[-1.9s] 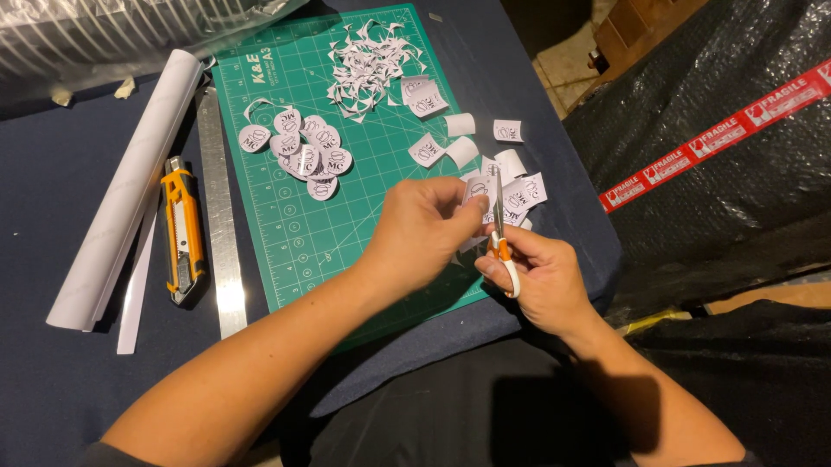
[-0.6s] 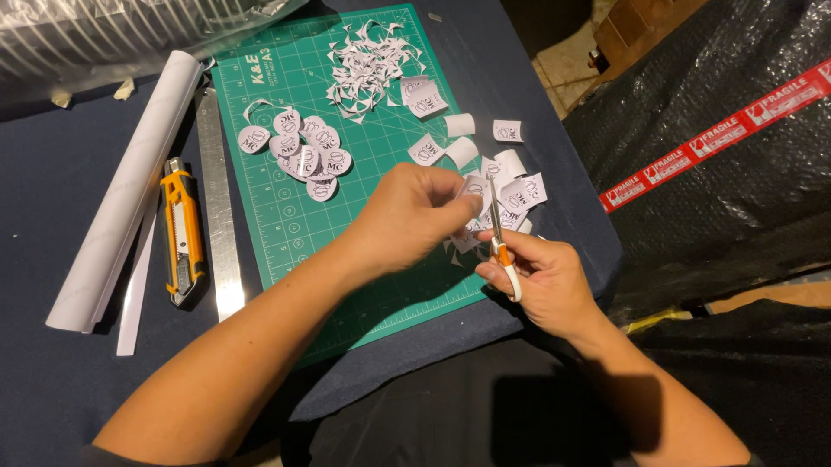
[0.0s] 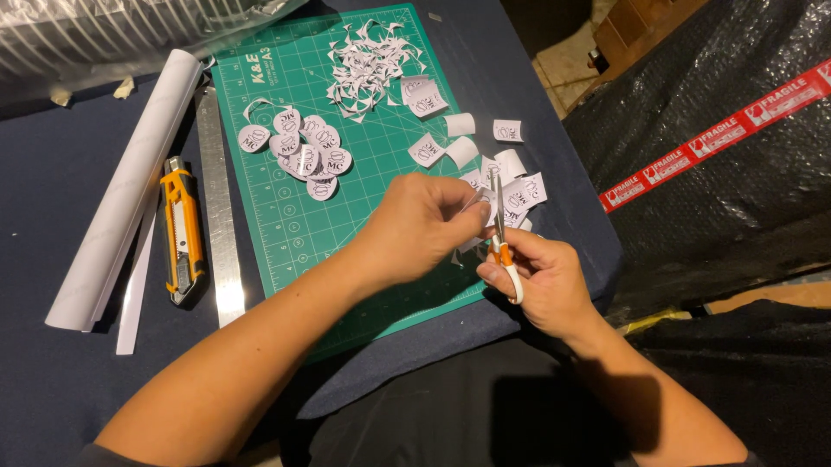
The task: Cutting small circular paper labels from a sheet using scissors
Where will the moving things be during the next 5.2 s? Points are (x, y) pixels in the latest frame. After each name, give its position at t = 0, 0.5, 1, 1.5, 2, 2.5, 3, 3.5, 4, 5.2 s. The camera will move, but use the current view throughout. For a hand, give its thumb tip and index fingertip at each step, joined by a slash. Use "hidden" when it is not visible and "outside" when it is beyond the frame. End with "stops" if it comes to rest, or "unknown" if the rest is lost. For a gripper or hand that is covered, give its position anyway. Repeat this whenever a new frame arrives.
left hand: (485, 209)/(483, 231) (484, 207)/(485, 230) (481, 211)/(478, 235) (477, 215)/(473, 237) (474, 217)/(471, 238) (473, 202)/(479, 211) (480, 206)/(489, 211) (480, 208)/(486, 216) (472, 209)/(479, 219) (477, 213)/(486, 222)

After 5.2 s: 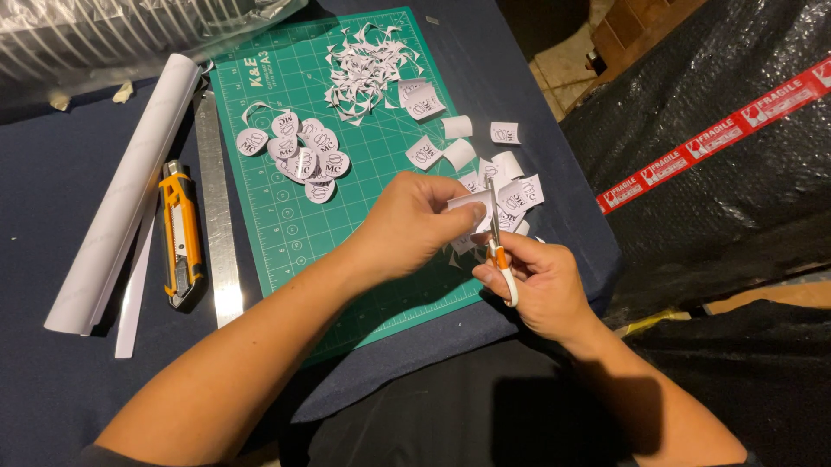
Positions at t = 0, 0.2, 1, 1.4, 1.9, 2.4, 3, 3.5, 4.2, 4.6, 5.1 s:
left hand: (474, 214)/(483, 223) (476, 202)/(483, 211) (478, 198)/(488, 211) (478, 199)/(487, 215) (479, 198)/(488, 211) (474, 200)/(481, 214) (478, 200)/(479, 215) (483, 200)/(485, 224) (477, 203)/(478, 229) stops

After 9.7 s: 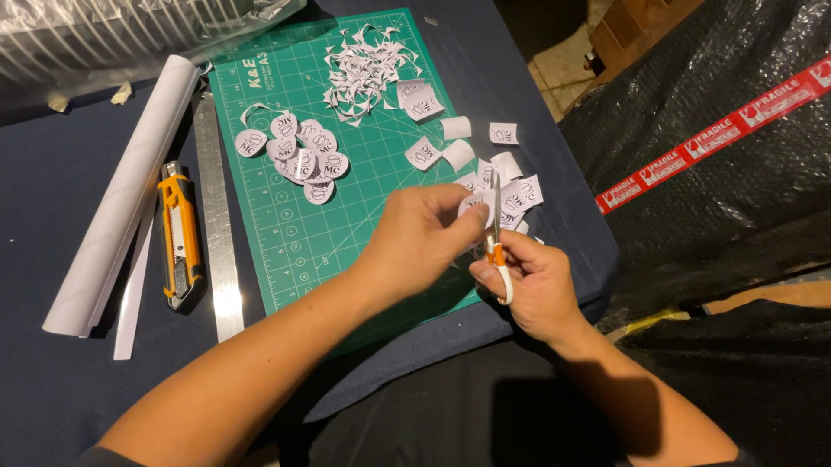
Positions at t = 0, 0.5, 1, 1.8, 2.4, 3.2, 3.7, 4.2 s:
orange and white scissors: (497, 244) (497, 247) (497, 247) (497, 250) (500, 250) (498, 257) stops
printed paper label: (476, 208) (476, 207) (476, 207) (474, 209) (476, 215) (468, 221) (466, 228) (466, 231)
left hand: (478, 210)/(480, 226) (475, 208)/(477, 227) (477, 208)/(477, 228) (478, 212)/(480, 230) (486, 217)/(482, 238) (478, 230)/(470, 249) (476, 234)/(464, 258) (472, 239)/(468, 258)
right hand: (472, 268)/(477, 238) (476, 269)/(478, 239) (475, 270)/(478, 239) (476, 274)/(477, 244) (479, 273)/(481, 245) (479, 281)/(478, 256) (478, 290)/(478, 261) (477, 290)/(478, 263)

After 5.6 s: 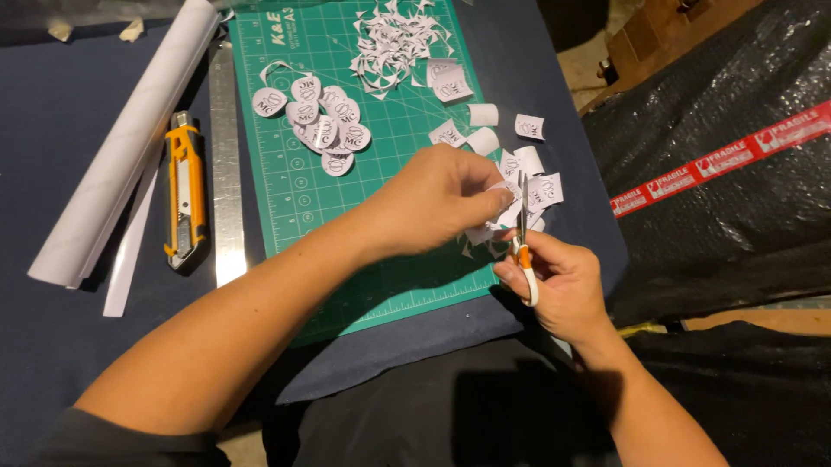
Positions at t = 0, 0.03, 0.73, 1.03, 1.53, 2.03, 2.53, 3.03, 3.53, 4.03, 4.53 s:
orange and white scissors: (523, 245) (523, 245) (526, 242) (524, 243) (520, 248) (516, 251) (514, 252) (531, 239) (568, 217) stops
printed paper label: (505, 205) (505, 205) (510, 204) (509, 205) (502, 210) (495, 211) (494, 214) (486, 199) (362, 119) (343, 109) (343, 109)
left hand: (499, 200)/(500, 216) (500, 197)/(500, 214) (507, 198)/(506, 220) (510, 198)/(506, 221) (498, 206)/(493, 225) (493, 210)/(486, 230) (486, 210)/(484, 230) (486, 200)/(480, 218) (370, 116)/(382, 91) (430, 60)/(429, 69) (601, 120)/(602, 130)
right hand: (498, 268)/(502, 237) (498, 267)/(503, 236) (496, 262)/(500, 236) (496, 262)/(500, 235) (497, 270)/(501, 241) (496, 275)/(498, 246) (493, 277)/(494, 247) (505, 258)/(509, 233) (544, 230)/(549, 204) (550, 231)/(551, 204) (544, 226)/(547, 202)

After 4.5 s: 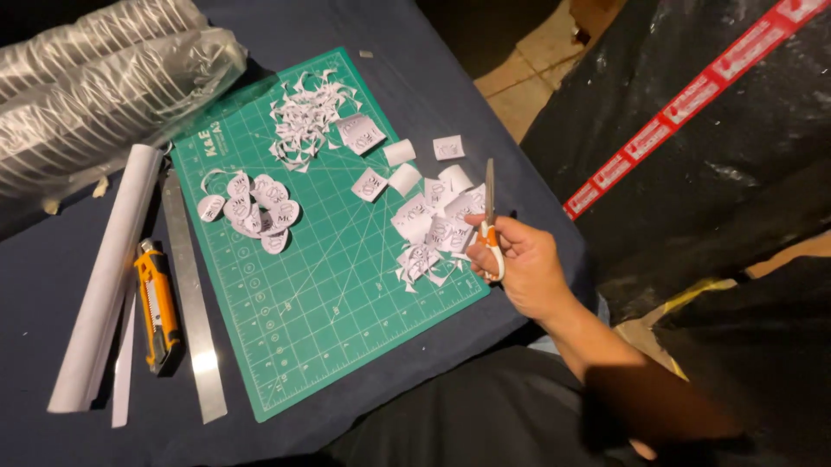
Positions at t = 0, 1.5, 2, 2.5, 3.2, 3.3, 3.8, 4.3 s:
orange and white scissors: (490, 227) (492, 225) (489, 226) (450, 233) (432, 218) (412, 244) (392, 279) (389, 297)
printed paper label: (369, 184) (381, 203) (395, 239) (377, 240) (369, 235) (365, 225) (369, 236) (371, 242)
left hand: (351, 197)/(353, 206) (381, 209)/(377, 190) (372, 234)/(381, 223) (375, 246)/(373, 222) (367, 249)/(343, 197) (365, 233)/(365, 217) (370, 246)/(383, 249) (368, 248)/(383, 249)
right hand: (467, 247)/(469, 222) (467, 247)/(476, 214) (465, 248)/(473, 214) (418, 261)/(430, 223) (401, 249)/(413, 212) (386, 277)/(393, 244) (374, 306)/(380, 289) (385, 321)/(381, 306)

